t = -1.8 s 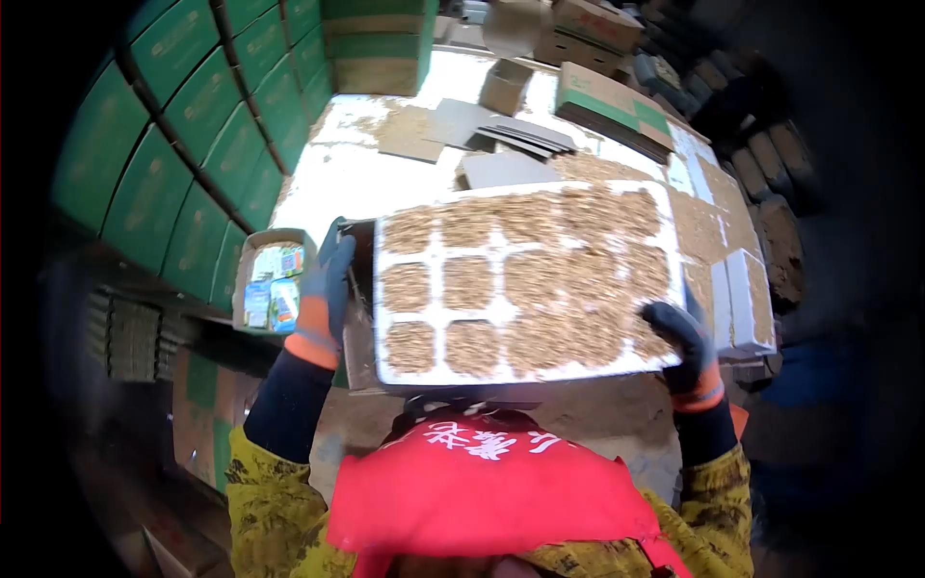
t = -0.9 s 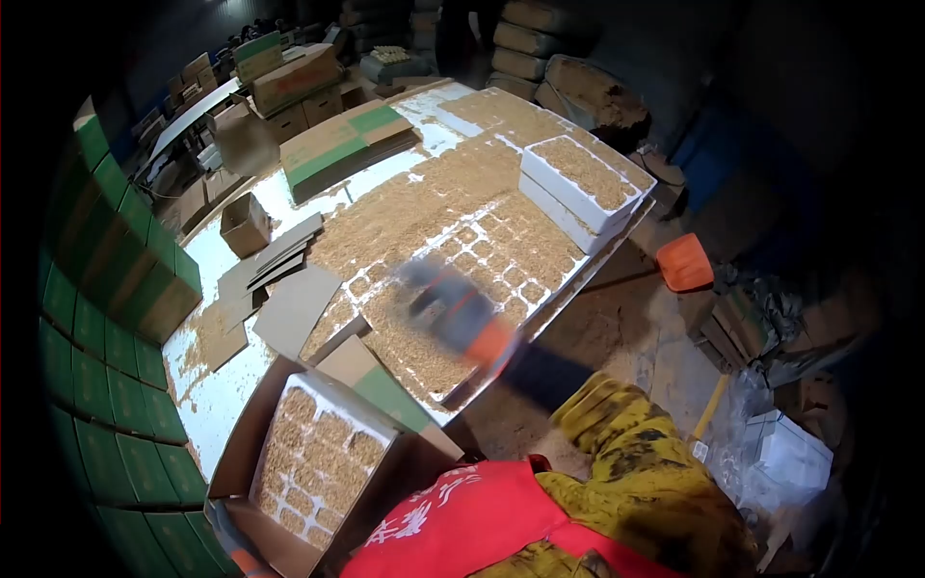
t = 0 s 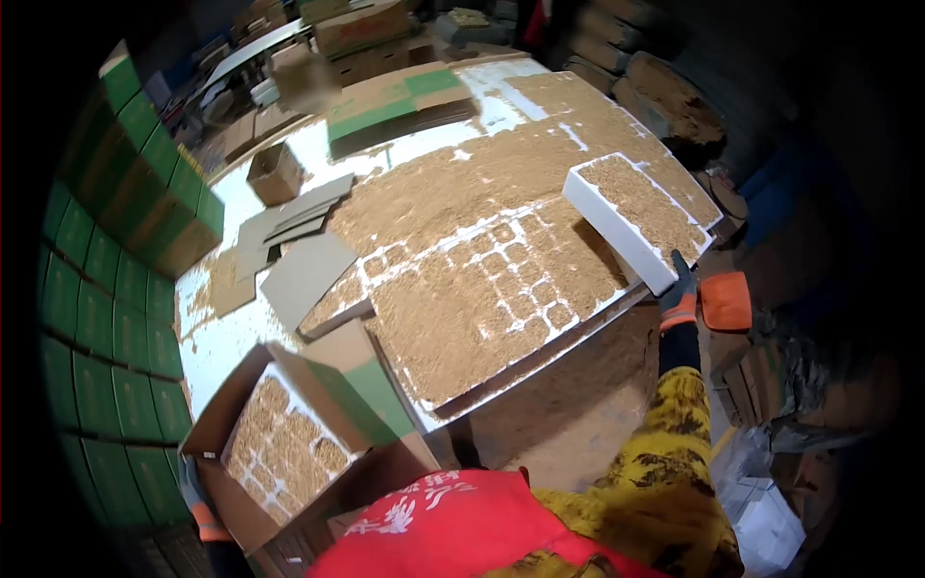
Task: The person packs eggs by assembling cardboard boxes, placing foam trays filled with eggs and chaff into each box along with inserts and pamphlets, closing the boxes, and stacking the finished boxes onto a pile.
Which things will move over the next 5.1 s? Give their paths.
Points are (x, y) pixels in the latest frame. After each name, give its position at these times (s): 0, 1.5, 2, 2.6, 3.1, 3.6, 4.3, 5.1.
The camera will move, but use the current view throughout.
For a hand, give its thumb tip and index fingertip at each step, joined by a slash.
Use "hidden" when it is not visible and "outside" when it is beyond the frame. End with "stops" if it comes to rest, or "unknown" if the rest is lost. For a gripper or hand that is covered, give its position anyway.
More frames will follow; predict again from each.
green and brown cardboard box: (282, 455) (269, 457) (269, 457) (269, 457) (269, 457) (252, 467) (294, 425) (196, 349)
white foam tray with chaff: (640, 214) (285, 456) (286, 454) (286, 454) (286, 454) (238, 501) (185, 426) (157, 367)
grey cardboard insert sheet: (306, 277) (306, 277) (297, 293) (362, 242) (235, 307) (239, 483) (308, 411) (185, 346)
small colourful pamphlet: hidden hidden (198, 499) (208, 487) (194, 480) hidden hidden hidden
left hand: (187, 463)/(193, 450) (284, 489)/(273, 455) (193, 526)/(195, 525) (221, 489)/(218, 491) (184, 491)/(175, 472) (193, 510)/(192, 483) (259, 499)/(245, 479) (168, 398)/(174, 390)
right hand: (678, 256)/(675, 252) (236, 314)/(237, 307) (295, 334)/(275, 317) (363, 272)/(363, 255) (206, 363)/(178, 338) (250, 518)/(231, 500) (329, 403)/(334, 339) (193, 332)/(207, 300)

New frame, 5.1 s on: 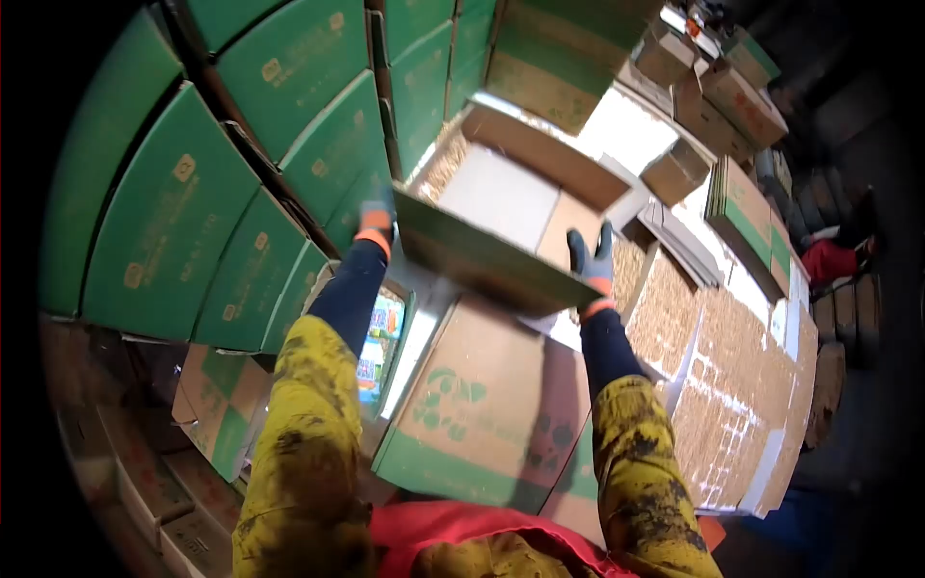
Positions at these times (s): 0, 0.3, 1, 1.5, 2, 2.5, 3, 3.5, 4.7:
green and brown cardboard box: (499, 412) (526, 419) (637, 556) outside outside outside (621, 577) (620, 555) (556, 470)
white foam tray with chaff: (693, 456) (693, 456) (693, 456) (693, 456) (693, 456) (693, 456) (693, 456) (693, 456) (742, 514)
left hand: (376, 187)/(390, 187) (466, 362)/(447, 318) (593, 574)/(583, 552) outside outside outside/(547, 553) outside (551, 542)/(557, 487) (451, 428)/(467, 407)
right hand: (570, 233)/(603, 222) (622, 356)/(640, 339) (732, 461)/(737, 436) outside outside outside (685, 490)/(699, 452) outside (727, 573)/(731, 556)

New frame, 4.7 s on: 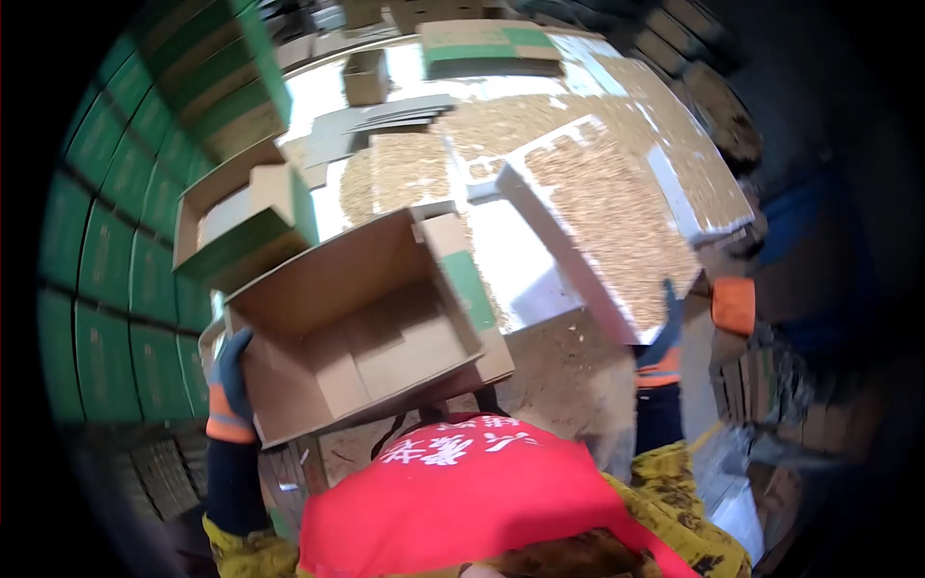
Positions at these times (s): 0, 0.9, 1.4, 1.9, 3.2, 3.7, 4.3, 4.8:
green and brown cardboard box: (354, 329) (363, 357) (356, 335) (374, 324) (378, 331) stops
white foam tray with chaff: (600, 224) (354, 329) (366, 329) (366, 329) (380, 332) (389, 337) (379, 339) (379, 339)
white foam tray with chaff: (606, 214) (606, 214) (606, 214) (599, 258) (375, 335) (388, 335) (379, 339) (379, 339)
small colourful pamphlet: hidden hidden hidden hidden hidden hidden (213, 367) (231, 388)
left hand: (240, 346)/(245, 329) (229, 339)/(254, 322) (232, 338)/(249, 323) (248, 327)/(281, 313) (308, 358)/(286, 328) (444, 345)/(428, 326) (182, 398)/(178, 389) (256, 378)/(243, 387)
right hand: (668, 293)/(658, 273) (412, 300)/(446, 261) (546, 221)/(577, 184) (626, 293)/(644, 294) (467, 268)/(485, 254) (428, 132)/(428, 132) (435, 93)/(426, 88) (435, 75)/(434, 68)

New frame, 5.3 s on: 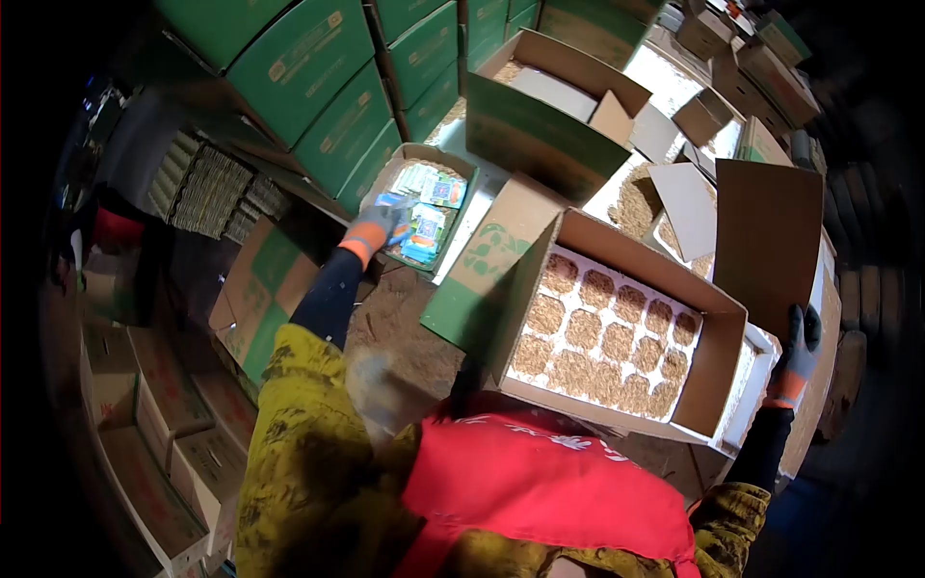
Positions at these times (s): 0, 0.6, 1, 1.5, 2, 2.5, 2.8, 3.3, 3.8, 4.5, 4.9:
green and brown cardboard box: (619, 329) (625, 336) (610, 322) (652, 334) (632, 58) (575, 77) (563, 72) (569, 62) stops
white foam tray with chaff: (607, 335) (526, 309) hidden hidden hidden hidden hidden hidden hidden hidden hidden
white foam tray with chaff: (607, 335) (526, 309) hidden hidden hidden (519, 27) (506, 21) hidden hidden hidden hidden
grey cardboard insert sheet: (766, 243) (640, 363) (666, 364) (712, 367) (637, 33) (574, 36) (570, 32) (590, 35) stops
green and brown cardboard box: (491, 267) (491, 267) (491, 267) (491, 267) (491, 267) (491, 267) (491, 267) (604, 304) (693, 353) (683, 371) (672, 349)
left hand: (393, 209)/(385, 213) (540, 271)/(540, 231) (572, 318)/(551, 272) (560, 313)/(561, 291) outside (469, 81)/(472, 71) (447, 100)/(444, 88) (527, 213)/(504, 185) (697, 339)/(683, 321) (685, 259)/(658, 257) (666, 312)/(672, 299)
right hand: (798, 316)/(803, 303) (654, 414)/(646, 401) (726, 366)/(735, 331) (712, 376)/(738, 348) (714, 100)/(744, 99) (638, 77)/(665, 82) (662, 102)/(672, 92) (701, 336)/(699, 338) (807, 390)/(852, 380) (751, 504)/(765, 485) (718, 417)/(753, 369)

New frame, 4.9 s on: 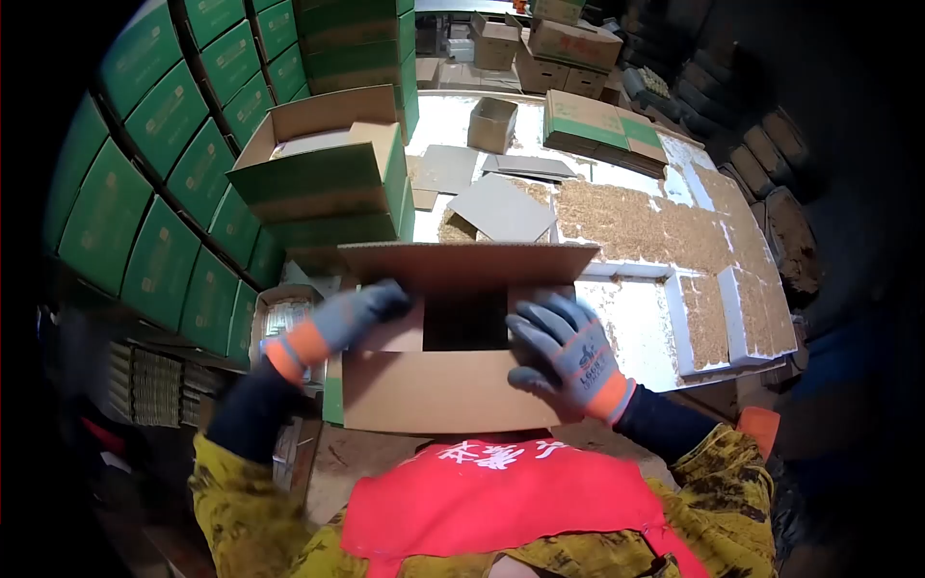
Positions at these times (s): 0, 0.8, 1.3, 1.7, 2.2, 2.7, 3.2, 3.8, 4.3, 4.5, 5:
green and brown cardboard box: (462, 340) (438, 302) (414, 371) (381, 352) (370, 348) (429, 344) (450, 405) (424, 328) (433, 340) (409, 348) (445, 343)
white foam tray with chaff: (754, 311) (754, 311) (754, 311) (750, 323) (735, 350) (691, 270) (509, 293) (470, 335) stops
white foam tray with chaff: (701, 321) (701, 321) (701, 321) (701, 321) (701, 321) (701, 321) (701, 321) (701, 321) (720, 324) (725, 318) (668, 263)
left hand: (401, 317)/(411, 303) (376, 322)/(347, 290) (314, 332)/(329, 336) (292, 331)/(302, 334) (276, 325)/(277, 328) (329, 302)/(337, 293) (350, 287)/(360, 279) (335, 293)/(338, 287) (354, 300)/(379, 294) (319, 302)/(343, 296) (343, 308)/(345, 296)
right hand: (522, 371)/(519, 310) (599, 249)/(587, 239) (589, 404)/(599, 369) (731, 371)/(742, 369) (736, 381)/(740, 378) (733, 366)/(734, 347) (630, 303)/(626, 253) (557, 330)/(565, 302) (732, 353)/(737, 365) (739, 349)/(746, 359) (754, 336)/(742, 319)

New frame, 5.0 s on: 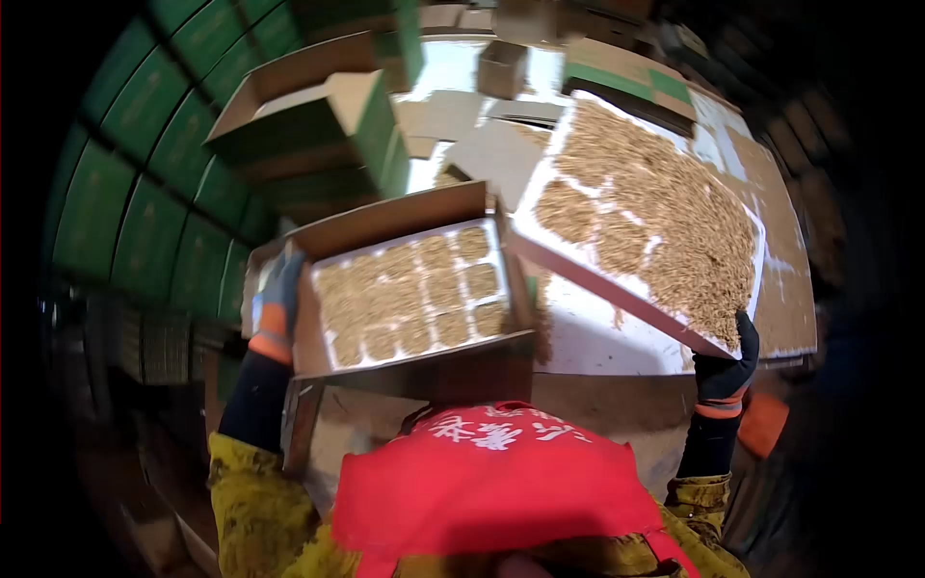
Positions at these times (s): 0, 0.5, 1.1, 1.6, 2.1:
white foam tray with chaff: (643, 224) (401, 276) (423, 292) (421, 302) (421, 302)
grey cardboard insert sheet: (494, 159) (494, 159) (494, 159) (516, 148) (600, 172)
left hand: (294, 267)/(299, 255) (288, 254)/(291, 237) (468, 332)/(470, 291) (232, 332)/(228, 331) (267, 313)/(264, 314)
right hand: (740, 329)/(729, 305) (475, 290)/(500, 229) (527, 171)/(517, 167) (541, 164)/(557, 147) (641, 233)/(641, 230)

